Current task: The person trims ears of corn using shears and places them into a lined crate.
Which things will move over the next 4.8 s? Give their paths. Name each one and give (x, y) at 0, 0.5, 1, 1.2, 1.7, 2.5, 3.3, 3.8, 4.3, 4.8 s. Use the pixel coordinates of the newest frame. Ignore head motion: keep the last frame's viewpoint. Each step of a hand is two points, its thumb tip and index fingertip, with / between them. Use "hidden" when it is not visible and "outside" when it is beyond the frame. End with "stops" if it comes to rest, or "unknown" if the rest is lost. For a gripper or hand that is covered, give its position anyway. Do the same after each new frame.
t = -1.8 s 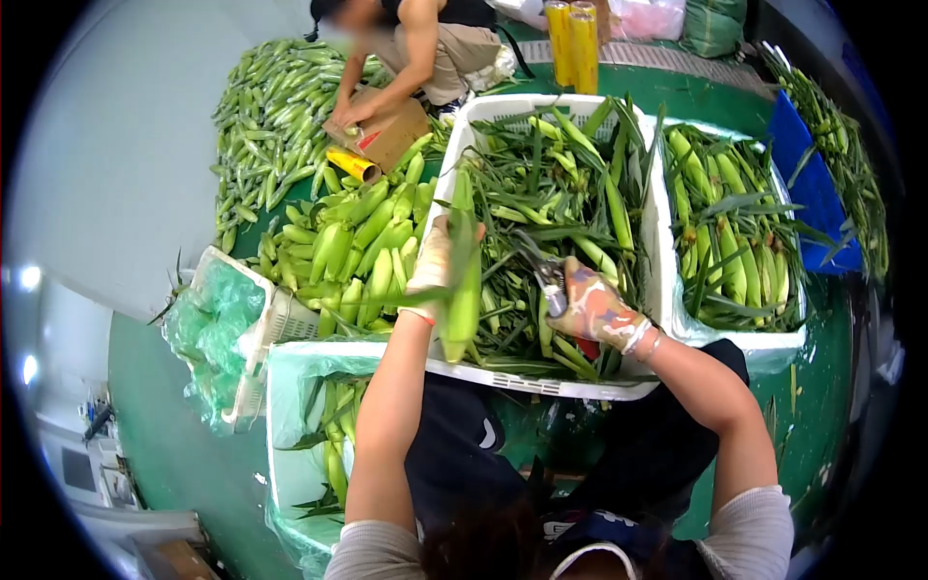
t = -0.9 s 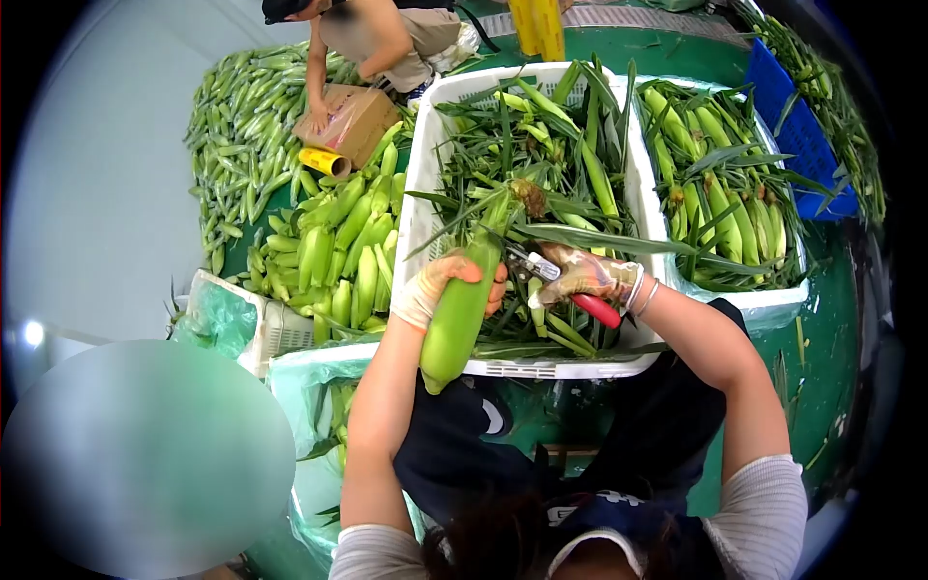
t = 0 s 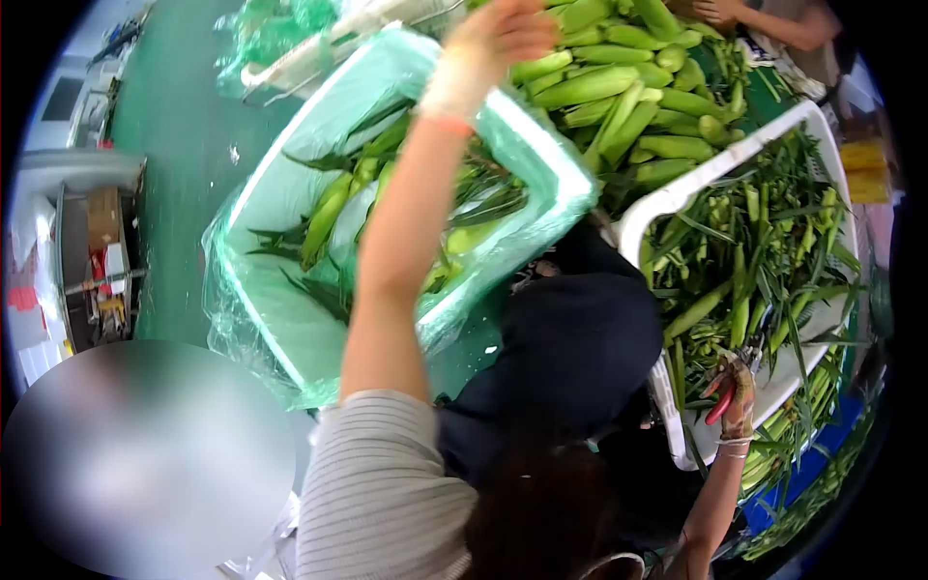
red-handled shears: (740, 374) (725, 380) (801, 399) (812, 416) (764, 375) (769, 369) (836, 373) (772, 351) (770, 384) (741, 415)
green ear of corn: hidden (404, 253) (810, 372) (821, 383) (797, 294) (778, 310) (764, 333) (613, 2) hidden hidden
left hand: (502, 15)/(526, 18) (405, 279)/(391, 250) (782, 363)/(814, 395) (818, 390)/(849, 364) (789, 311)/(807, 274) (772, 334)/(793, 289) (807, 295)/(795, 286) outside (410, 225)/(408, 232) (451, 258)/(438, 240)
right hand: (742, 364)/(722, 357) (715, 379)/(721, 362) (803, 384)/(784, 368) (806, 407)/(806, 384) (754, 387)/(761, 368) (760, 373)/(759, 357) (832, 358)/(831, 357) (758, 354)/(781, 354) (782, 375)/(770, 368) (720, 414)/(743, 409)

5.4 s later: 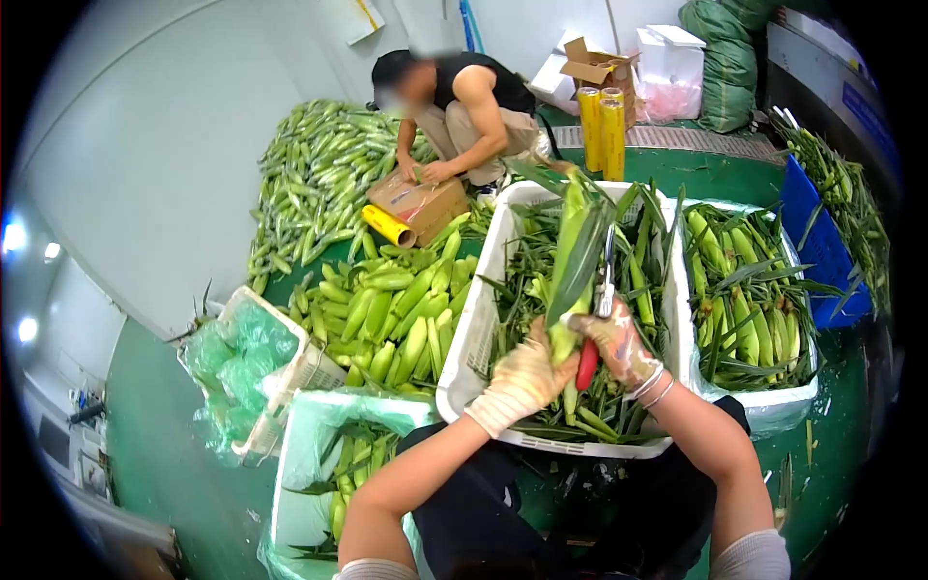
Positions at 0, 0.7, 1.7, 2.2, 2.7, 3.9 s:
red-handled shears: (603, 302) (618, 341) (585, 348) (571, 381) (595, 355) (618, 298)
green ear of corn: (576, 261) (489, 292) (537, 313) (502, 338) (509, 350) (509, 338)
left hand: (565, 369)/(535, 340) (414, 279)/(427, 273) (526, 294)/(532, 289) (508, 300)/(498, 306) (523, 318)/(517, 320) (495, 305)/(504, 307)
right hand: (569, 322)/(577, 300) (594, 353)/(620, 321) (564, 356)/(557, 348) (552, 399)/(556, 385) (577, 375)/(583, 375) (594, 308)/(600, 304)

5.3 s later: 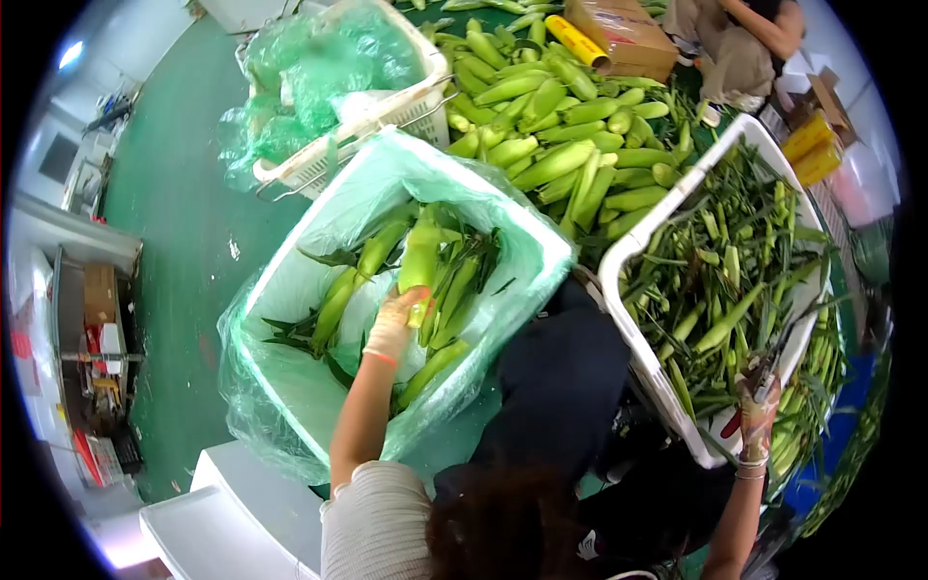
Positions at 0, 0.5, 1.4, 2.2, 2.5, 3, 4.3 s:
red-handled shears: (758, 387) (773, 386) (751, 356) (796, 346) (796, 359) (754, 351) (773, 357)
green ear of corn: (420, 261) (874, 186) (726, 199) (757, 265) (751, 263) (756, 308) (752, 178)
left hand: (423, 297)/(423, 287) (872, 178)/(854, 208) (693, 124)/(699, 133) (737, 153)/(715, 166) (702, 113)/(674, 143) (804, 229)/(771, 242) (759, 215)/(761, 169)
right hand: (743, 383)/(757, 359) (750, 398)/(774, 367) (730, 368)/(769, 343) (786, 340)/(778, 334) (779, 366)/(792, 349) (733, 353)/(746, 333) (760, 356)/(757, 352)

